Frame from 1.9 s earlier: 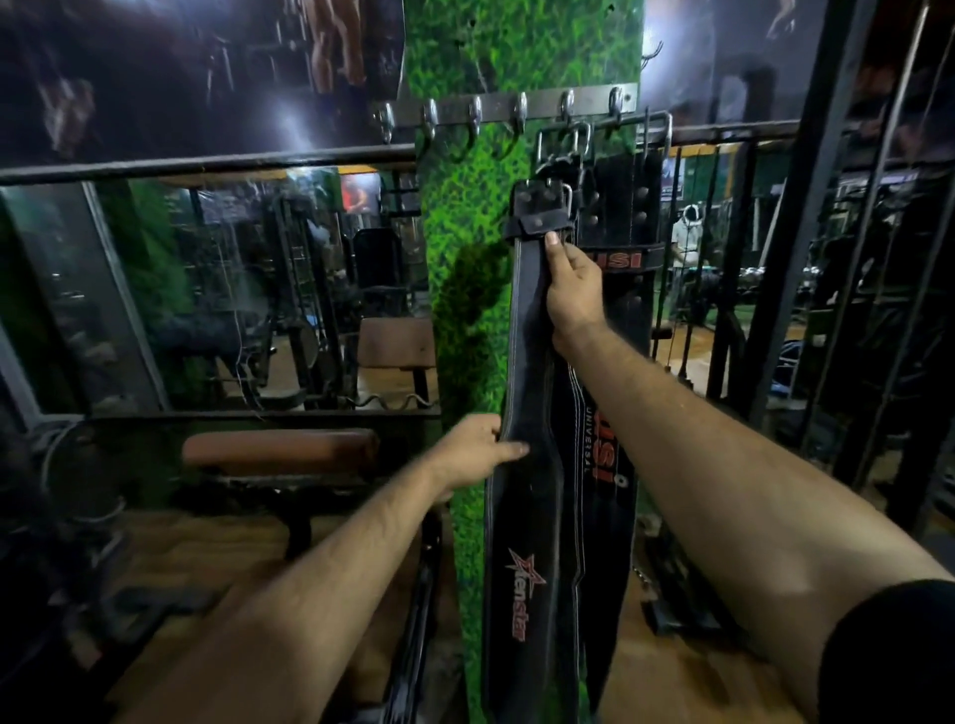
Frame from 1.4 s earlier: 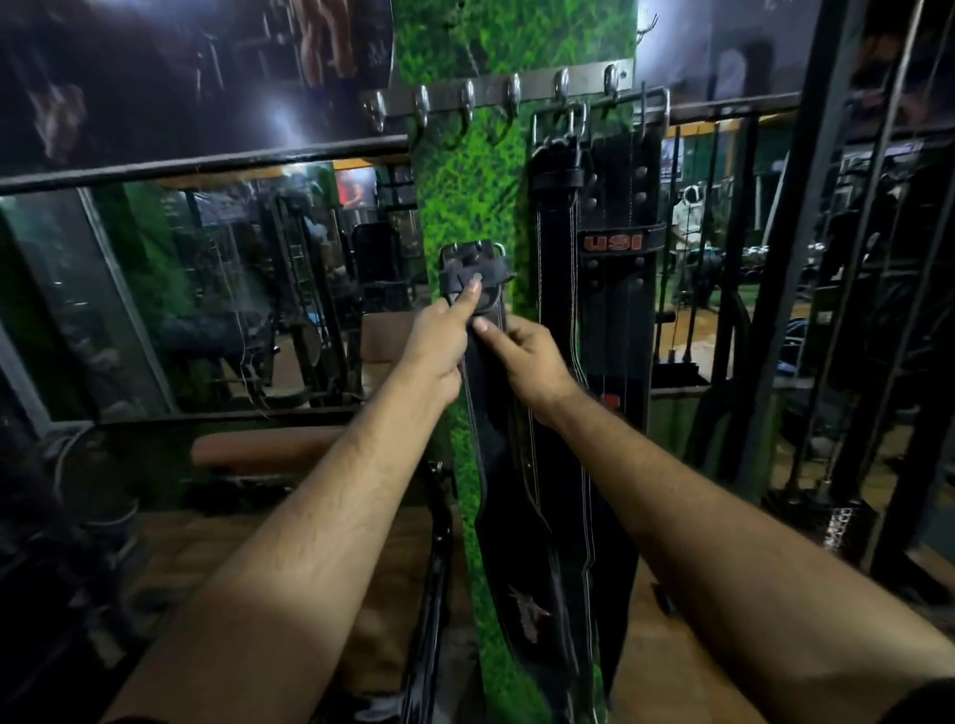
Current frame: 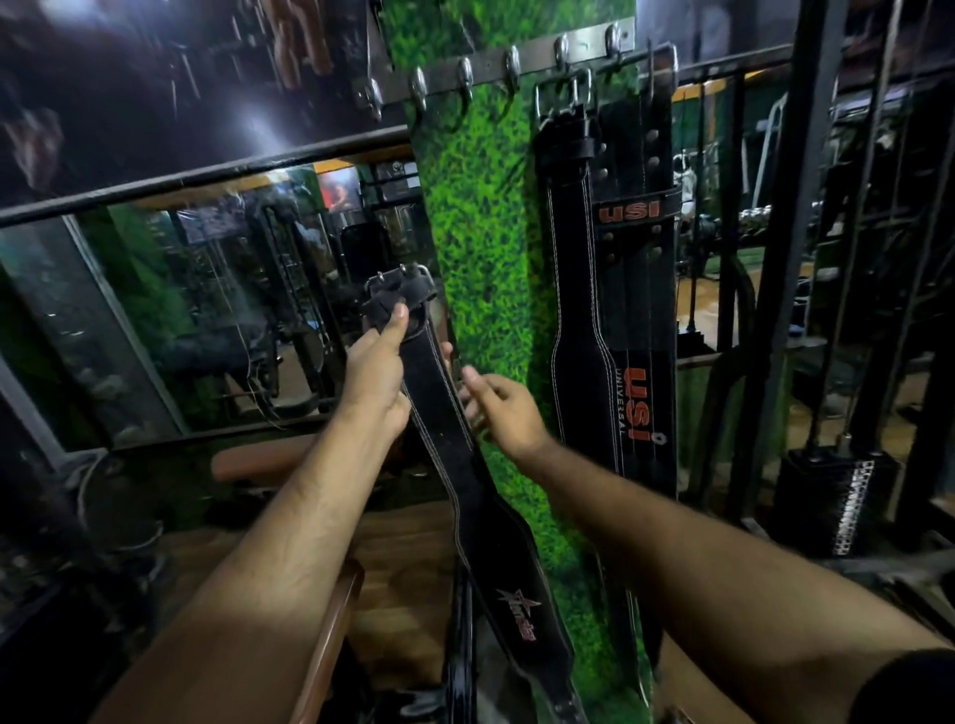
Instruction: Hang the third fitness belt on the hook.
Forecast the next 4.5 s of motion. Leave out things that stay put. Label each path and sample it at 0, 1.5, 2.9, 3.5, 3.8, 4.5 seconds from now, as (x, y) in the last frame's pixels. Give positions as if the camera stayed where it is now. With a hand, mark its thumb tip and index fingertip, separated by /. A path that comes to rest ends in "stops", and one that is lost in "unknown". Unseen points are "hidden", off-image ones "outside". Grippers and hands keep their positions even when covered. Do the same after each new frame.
black belt with red star logo: (504, 570) (555, 495) (564, 425) (556, 460) (546, 469) (554, 454)
left hand: (407, 309)/(423, 320) (491, 257)/(499, 259) (523, 171)/(531, 187) (544, 387)/(546, 386) (543, 441)/(544, 438) (558, 667)/(558, 670)
right hand: (461, 376)/(463, 406) (497, 263)/(500, 257) (526, 214)/(540, 233) (548, 401)/(546, 398) (543, 448)/(544, 445) (604, 665)/(608, 644)

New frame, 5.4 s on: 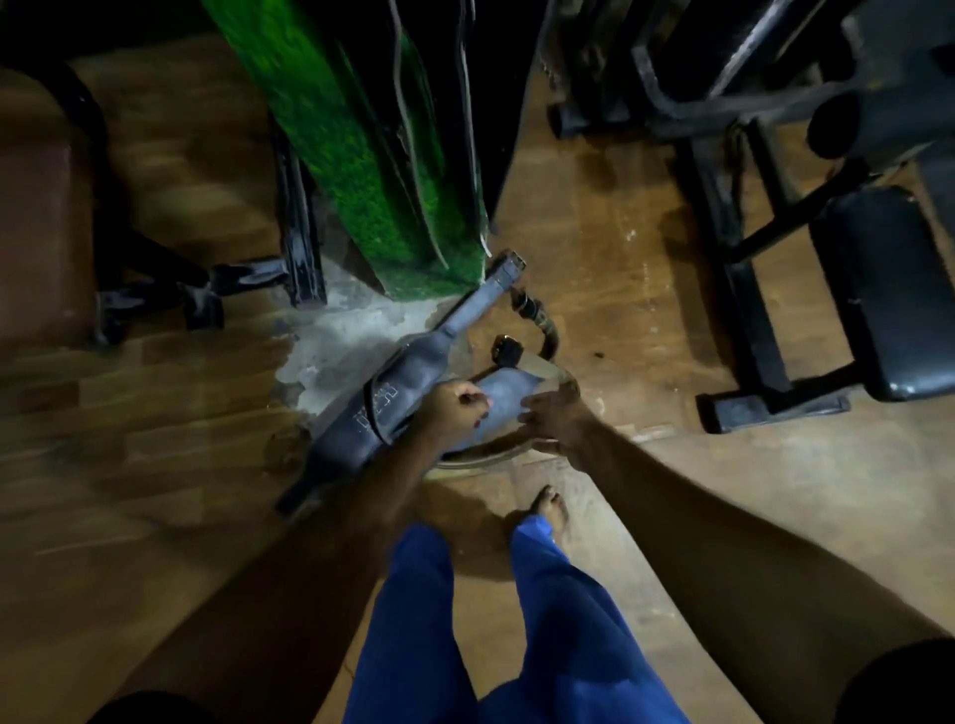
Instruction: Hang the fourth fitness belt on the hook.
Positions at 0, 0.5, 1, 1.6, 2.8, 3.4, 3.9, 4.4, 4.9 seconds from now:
black Iron Blast belt: (463, 461) (463, 461) (460, 460) (499, 414) (297, 430) outside (98, 379) (109, 127) hidden
left hand: (484, 404)/(482, 412) (518, 436)/(515, 434) (505, 452)/(504, 447) (507, 385)/(502, 400) (223, 321)/(215, 266) outside unknown
right hand: (530, 405)/(522, 410) (540, 436)/(533, 437) (539, 434)/(528, 436) (527, 389)/(519, 401) (227, 169)/(266, 191) outside unknown

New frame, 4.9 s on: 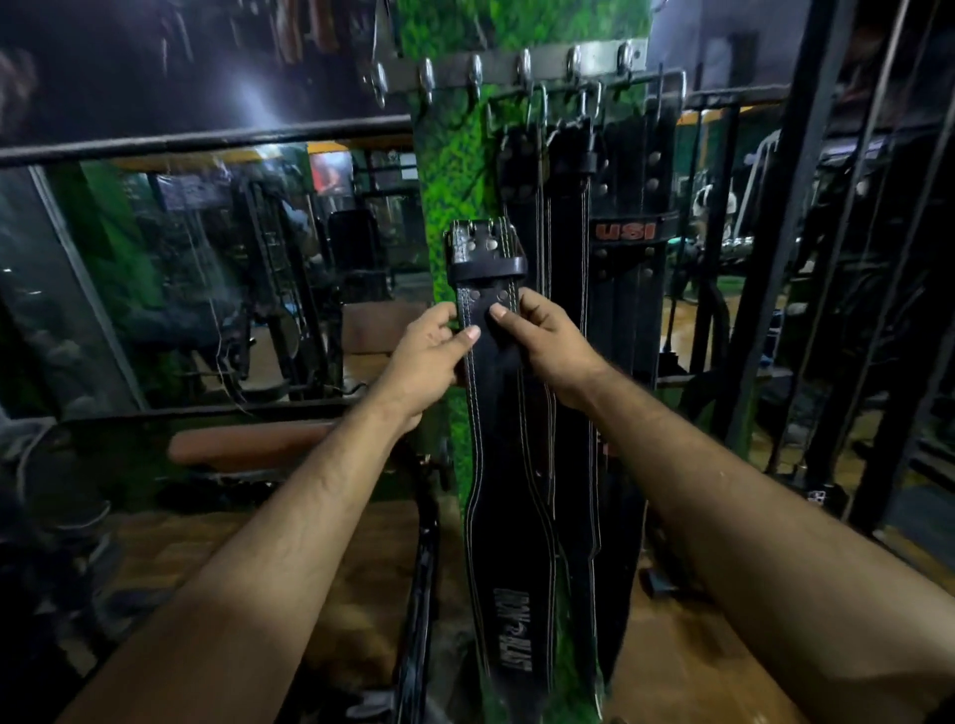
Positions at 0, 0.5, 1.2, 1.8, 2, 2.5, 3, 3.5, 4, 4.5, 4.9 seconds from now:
black Iron Blast belt: (512, 590) (500, 540) (480, 533) (473, 572) (466, 585) (437, 542) (464, 556) (449, 610) (442, 601) (497, 531) (512, 476)
left hand: (476, 329)/(488, 315) (483, 314)/(466, 305) (482, 394)/(458, 375) (431, 271)/(443, 262) (430, 280)/(438, 280) (374, 242)/(374, 253) (377, 243)/(363, 268) (413, 283)/(422, 282) (429, 308)/(400, 282) (435, 187)/(451, 212) (451, 104)/(469, 127)
right hand: (497, 316)/(489, 315) (490, 193)/(493, 216) (486, 238)/(482, 246) (436, 302)/(436, 295) (413, 389)/(420, 374) (408, 411)/(410, 401) (415, 477)/(439, 469) (441, 259)/(421, 288) (447, 271)/(455, 256) (467, 194)/(489, 179) (483, 111)/(500, 98)

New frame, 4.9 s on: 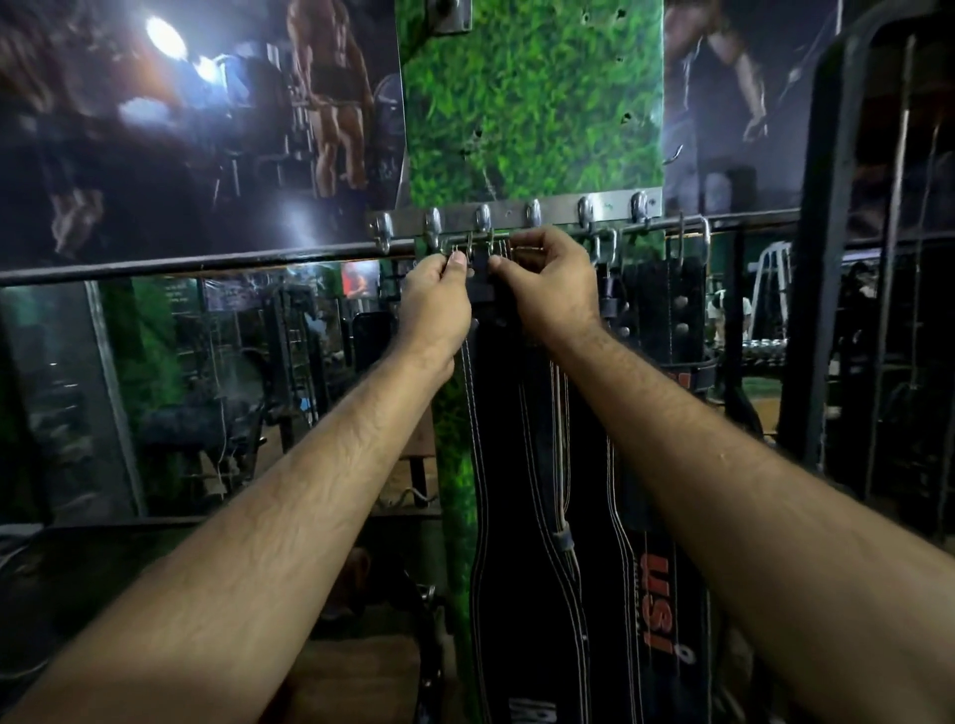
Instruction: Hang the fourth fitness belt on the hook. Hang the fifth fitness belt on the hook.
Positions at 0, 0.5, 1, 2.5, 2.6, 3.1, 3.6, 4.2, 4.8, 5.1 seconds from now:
black Iron Blast belt: (527, 672) (488, 648) (489, 679) (525, 698) (526, 699) outside stops
left hand: (455, 251)/(474, 273) (462, 269)/(475, 284) (486, 373)/(480, 372) outside outside outside outside outside outside outside
right hand: (489, 258)/(507, 245) (486, 275)/(511, 257) (487, 395)/(500, 414) outside outside outside outside outside outside outside

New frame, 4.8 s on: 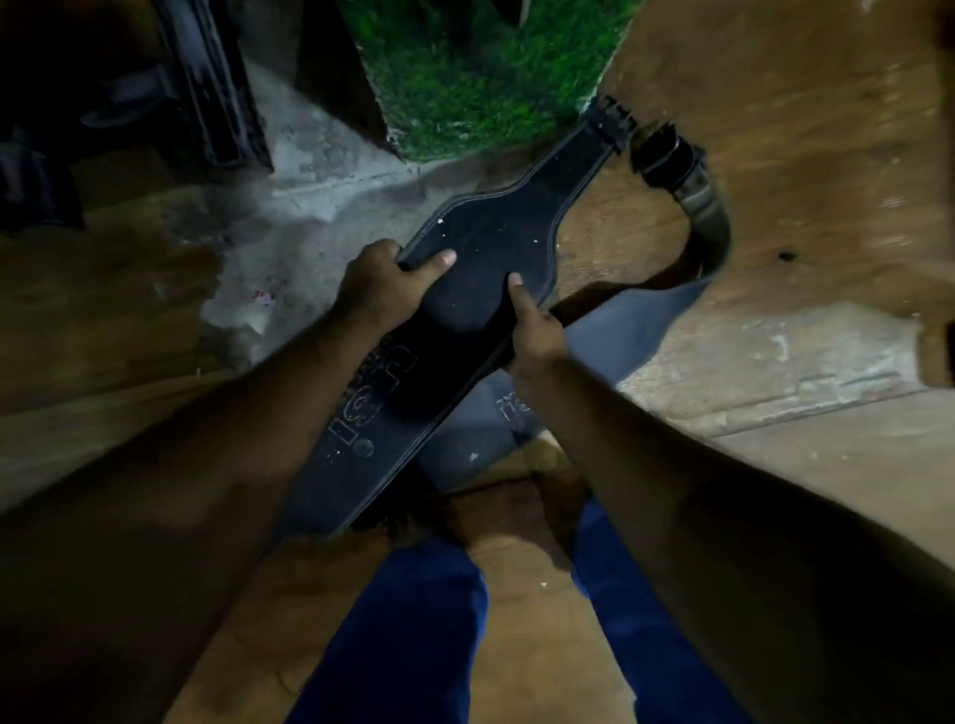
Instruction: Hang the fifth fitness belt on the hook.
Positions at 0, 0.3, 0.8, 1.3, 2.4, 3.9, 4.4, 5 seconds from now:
wide dark belt with outlined USI logo: (425, 351) (381, 333) hidden hidden hidden hidden hidden hidden
left hand: (449, 253)/(408, 282) (429, 87)/(380, 187) unknown
right hand: (499, 270)/(490, 304) (538, 144)/(513, 205) unknown

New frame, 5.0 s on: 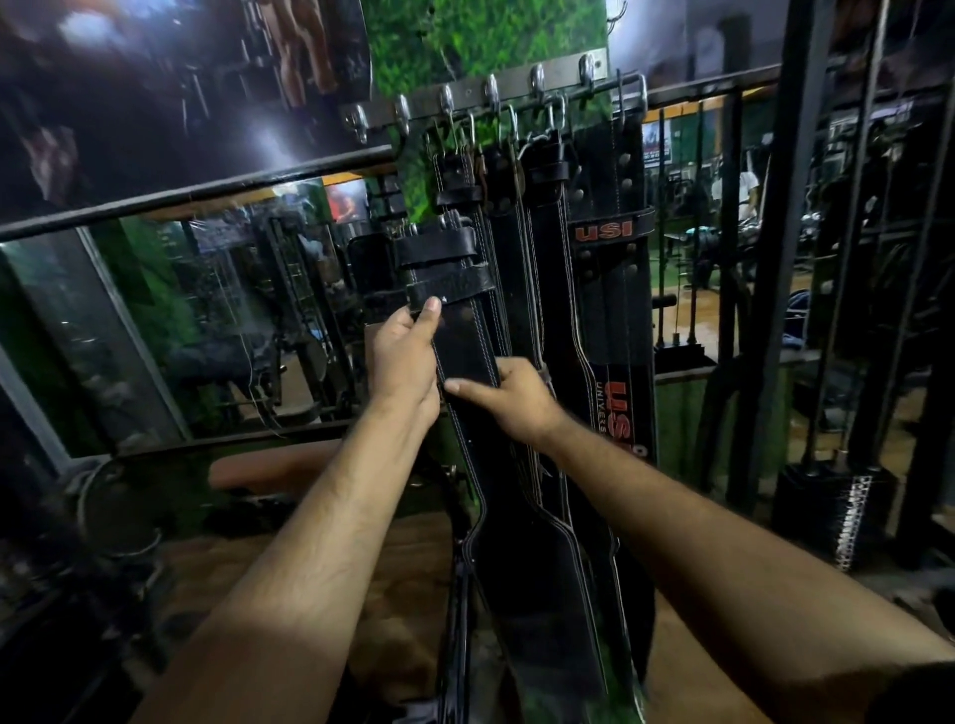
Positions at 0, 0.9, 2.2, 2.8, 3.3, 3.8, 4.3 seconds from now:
wide dark belt with outlined USI logo: (540, 620) (487, 603) (402, 701) (422, 633) (419, 487) (416, 389) (425, 395)
left hand: (440, 306)/(449, 310) (372, 263)/(374, 269) (341, 357)/(356, 351) (374, 364)/(374, 334) (381, 271)/(390, 256) (367, 133)/(381, 154) (385, 171)/(396, 181)
right hand: (452, 383)/(455, 381) (422, 465)/(435, 466) (388, 369)/(388, 360) (392, 339)/(393, 348) (412, 263)/(419, 276) (391, 131)/(406, 169) (405, 174)/(422, 172)

